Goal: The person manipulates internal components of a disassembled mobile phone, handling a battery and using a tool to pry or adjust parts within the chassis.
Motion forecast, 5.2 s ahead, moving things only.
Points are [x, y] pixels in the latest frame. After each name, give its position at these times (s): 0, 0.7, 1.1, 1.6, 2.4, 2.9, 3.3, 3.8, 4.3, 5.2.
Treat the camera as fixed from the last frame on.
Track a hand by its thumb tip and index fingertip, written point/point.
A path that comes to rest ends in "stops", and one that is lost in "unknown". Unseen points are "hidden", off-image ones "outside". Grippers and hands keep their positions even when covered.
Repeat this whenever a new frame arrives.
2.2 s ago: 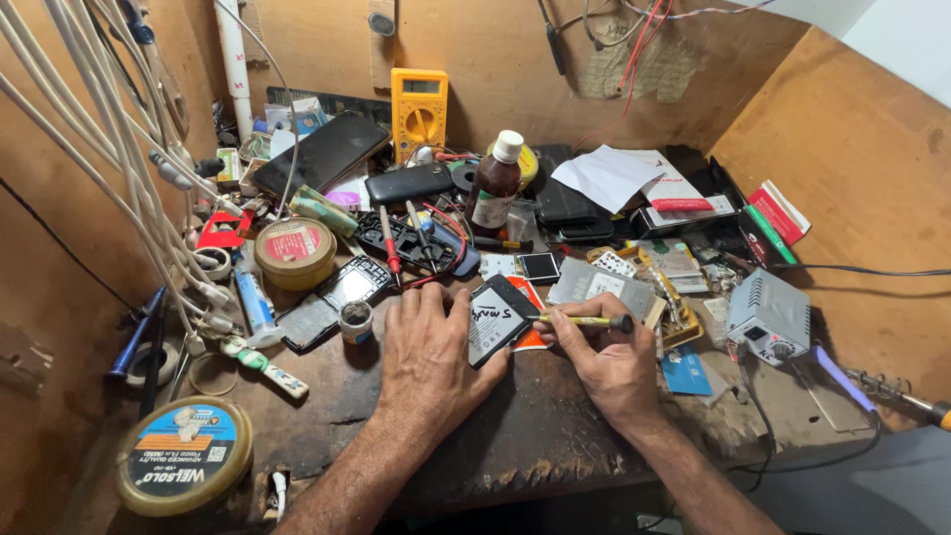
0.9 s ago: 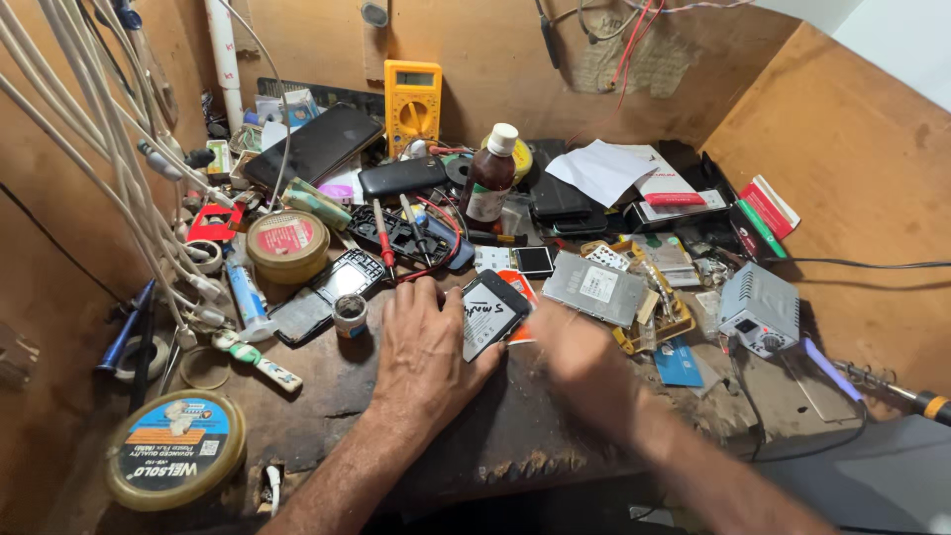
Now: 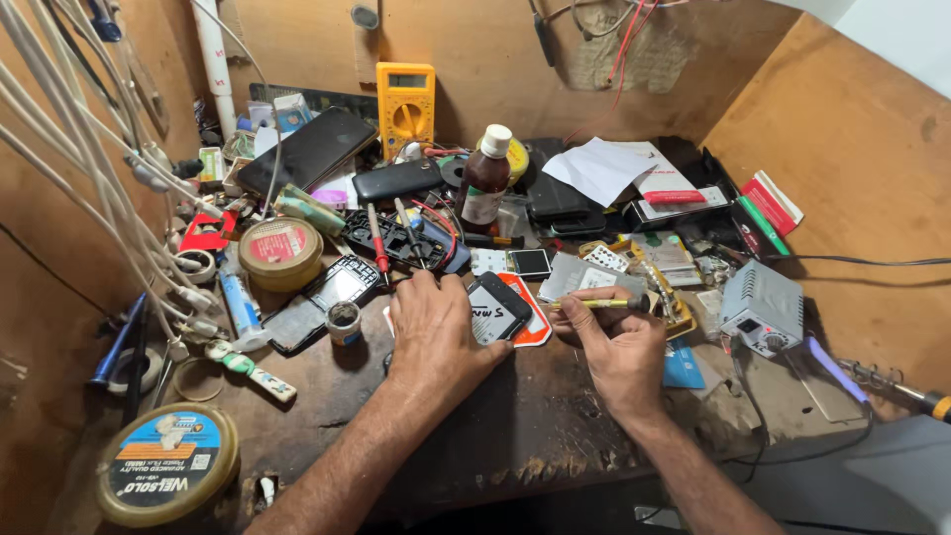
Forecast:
black smartphone with exposed battery: [481, 318] [462, 308] [463, 303] [468, 299] [474, 287] [469, 299] [475, 302] [474, 301] [473, 302] [453, 325]
thin yellow screwdriver: [597, 303] [582, 283] [528, 297] [549, 328] [532, 289] [516, 288] [518, 287] [519, 288] [518, 287] [544, 292]
left hand: [504, 349]/[458, 296] [499, 315]/[457, 260] [507, 302]/[469, 268] [508, 307]/[449, 263] [502, 310]/[451, 257] [498, 335]/[450, 274] [496, 337]/[454, 279] [509, 338]/[455, 282] [502, 334]/[454, 279] [477, 352]/[443, 281]
right hand: [568, 304]/[568, 297] [561, 297]/[566, 285] [543, 315]/[543, 304] [524, 313]/[530, 308] [527, 313]/[532, 304] [519, 316]/[524, 305] [519, 313]/[525, 304] [523, 315]/[530, 307] [521, 314]/[528, 307] [593, 295]/[592, 289]

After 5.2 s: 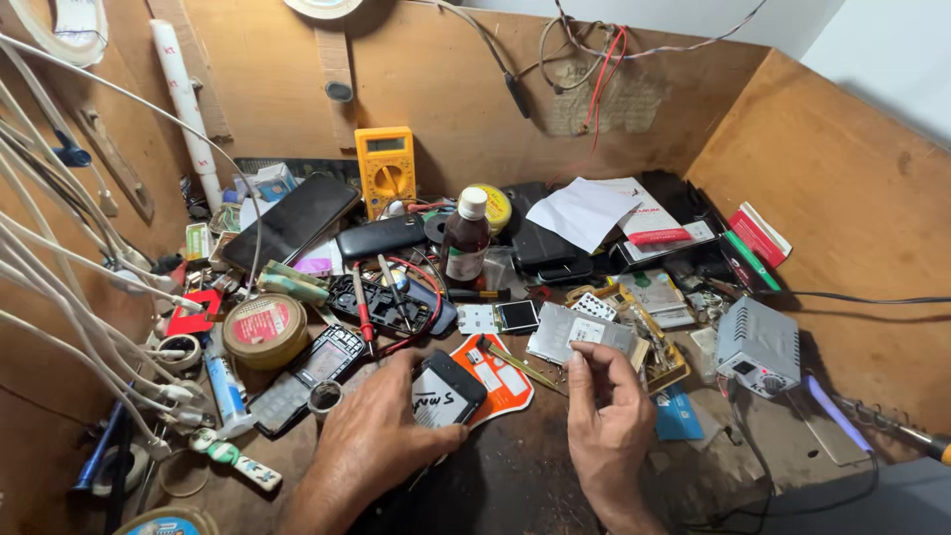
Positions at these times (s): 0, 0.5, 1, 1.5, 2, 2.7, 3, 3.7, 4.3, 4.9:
black smartphone with exposed battery: [431, 407] [439, 388] [440, 389] [439, 392] [436, 395] [404, 424] [404, 424] [406, 429] [420, 409] [437, 403]
silver metal plate with label: [581, 337] [577, 336] [575, 336] [572, 338] [572, 338] [467, 341] [371, 322] [238, 339] [246, 338] [246, 338]
left hand: [459, 434]/[422, 353] [473, 425]/[426, 348] [468, 422]/[425, 340] [475, 414]/[439, 325] [482, 410]/[444, 351] [446, 355]/[459, 350] [340, 345]/[354, 333] [255, 347]/[218, 327] [404, 401]/[341, 341] [459, 442]/[410, 343]
right hand: [577, 358]/[576, 350] [617, 331]/[615, 322] [594, 355]/[599, 347] [565, 377]/[587, 314] [575, 374]/[592, 312] [466, 394]/[497, 313] [422, 392]/[464, 318] [463, 378]/[479, 346] [524, 374]/[533, 356] [538, 380]/[540, 359]

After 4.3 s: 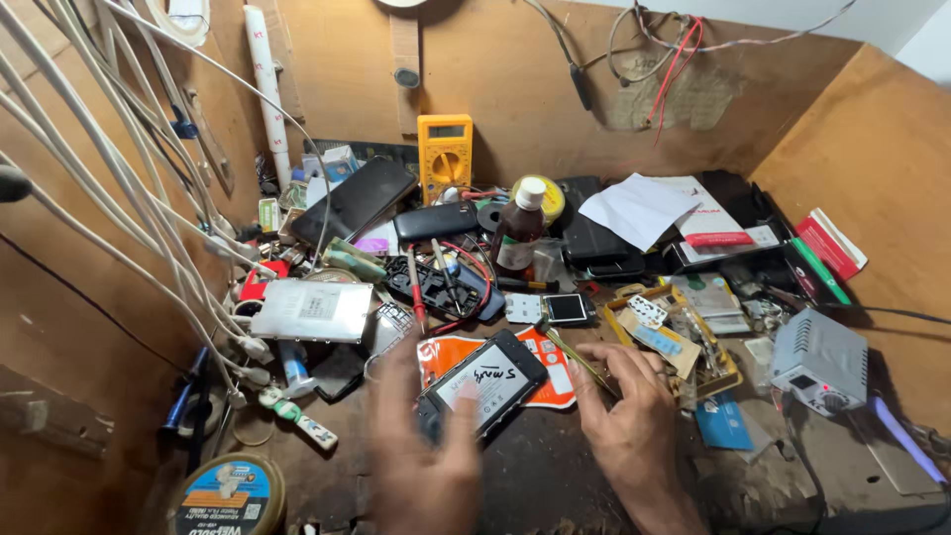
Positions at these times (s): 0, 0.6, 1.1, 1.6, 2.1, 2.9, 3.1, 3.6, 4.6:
black smartphone with exposed battery: [475, 392] [489, 390] [497, 376] [476, 357] [462, 358] [462, 377] [456, 389] [472, 388] [486, 397]
thin yellow screwdriver: [576, 358] [571, 355] [582, 362] [551, 368] [533, 399] [496, 380] hidden hidden [562, 380]
left hand: [461, 384]/[405, 321] [506, 430]/[466, 329] [519, 402]/[447, 310] [465, 326]/[486, 343] [449, 323]/[477, 343] [457, 353]/[462, 346] [453, 349]/[461, 338] [459, 351]/[458, 338] [484, 355]/[466, 322]
right hand: [575, 370]/[585, 353] [588, 377]/[591, 357] [604, 374]/[603, 354] [589, 379]/[582, 368] [582, 411]/[556, 394] [497, 372]/[508, 375] [489, 375]/[493, 368] [542, 415]/[534, 372] [607, 365]/[617, 340]

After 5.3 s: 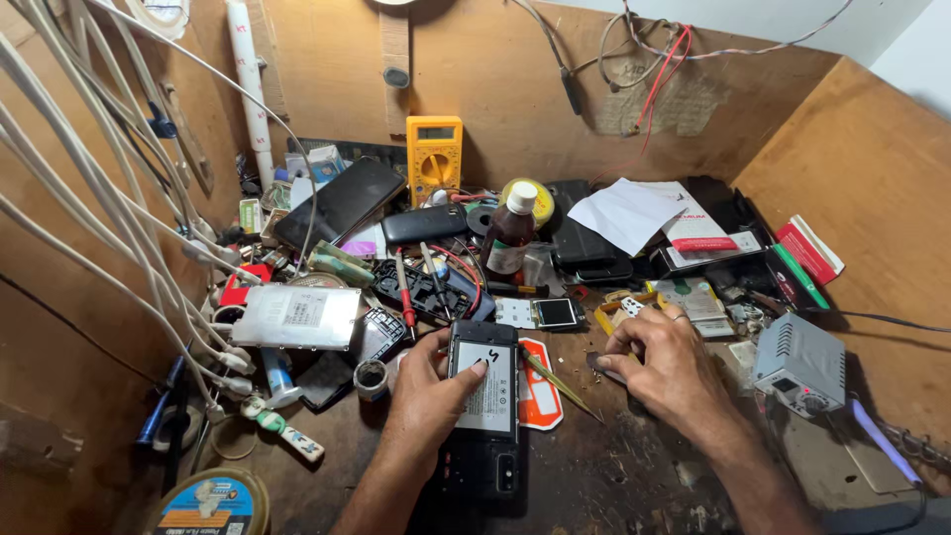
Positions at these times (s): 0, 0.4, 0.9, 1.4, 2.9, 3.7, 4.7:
flat metal pry tool with blue and yellow bands: [602, 366] [602, 366] [602, 366] [602, 366] [602, 366] [602, 366] [606, 345]
yellow plastic tray of small parts: [651, 339] [652, 349] [654, 341] [655, 342] [669, 347] [701, 343] [693, 343]
right hand: [603, 366]/[617, 356] [609, 360]/[618, 350] [599, 381]/[609, 363] [607, 383]/[616, 361] [636, 391]/[703, 322] [665, 358]/[707, 321] [596, 344]/[597, 336]

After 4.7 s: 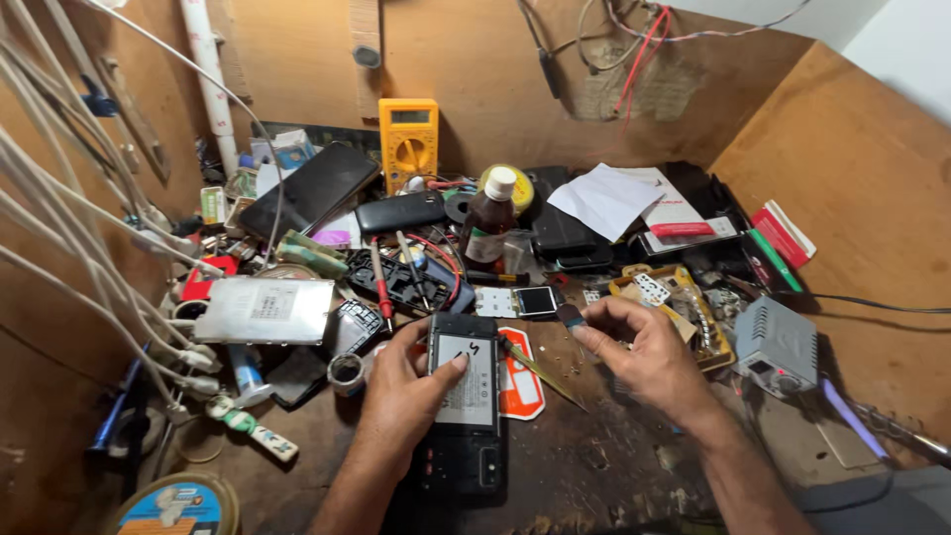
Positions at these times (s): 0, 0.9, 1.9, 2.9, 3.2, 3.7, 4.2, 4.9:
flat metal pry tool with blue and yellow bands: [585, 331] [499, 348] [501, 345] [496, 370] [535, 351] [557, 373] [552, 380] [541, 362]
left hand: [464, 362]/[444, 324] [465, 369]/[448, 327] [468, 367]/[462, 328] [466, 370]/[471, 333] [468, 369]/[469, 328] [464, 368]/[462, 325] [493, 360]/[490, 339] [505, 372]/[487, 339]
right hand: [576, 331]/[576, 323] [506, 354]/[497, 336] [506, 358]/[504, 346] [518, 380]/[504, 349] [542, 349]/[542, 327] [538, 340]/[532, 327] [529, 334]/[525, 322] [515, 325]/[512, 308]

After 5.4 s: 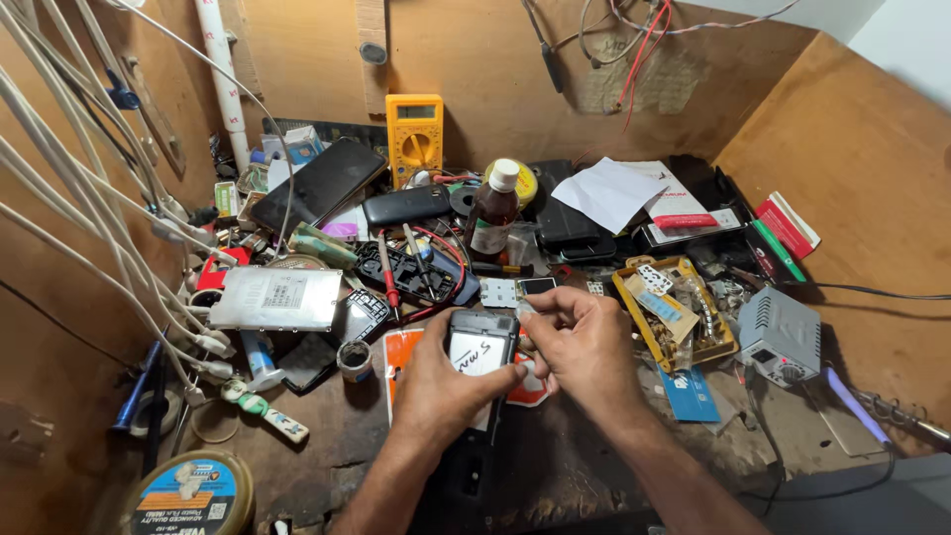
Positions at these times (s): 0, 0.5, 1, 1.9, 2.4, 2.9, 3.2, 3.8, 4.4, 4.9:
black smartphone with exposed battery: [474, 392] [470, 394] [470, 398] [461, 389] [467, 393] [472, 364] [474, 365] [472, 364] [463, 366] [461, 370]
flat metal pry tool with blue and yellow bands: [535, 336] [546, 356] [546, 352] [547, 353] [552, 360] [555, 339] [552, 330] [540, 317] [538, 322] [536, 331]
left hand: [521, 368]/[466, 314] [518, 376]/[476, 325] [518, 377]/[480, 329] [505, 348]/[495, 334] [514, 360]/[482, 327] [506, 369]/[459, 296] [510, 368]/[460, 285] [508, 366]/[456, 283] [506, 363]/[460, 296] [508, 365]/[456, 300]
right hand: [523, 314]/[520, 309] [526, 318]/[521, 308] [528, 312]/[520, 299] [520, 304]/[518, 298] [521, 314]/[518, 306] [546, 319]/[538, 306] [541, 310]/[534, 303] [533, 309]/[530, 301] stops

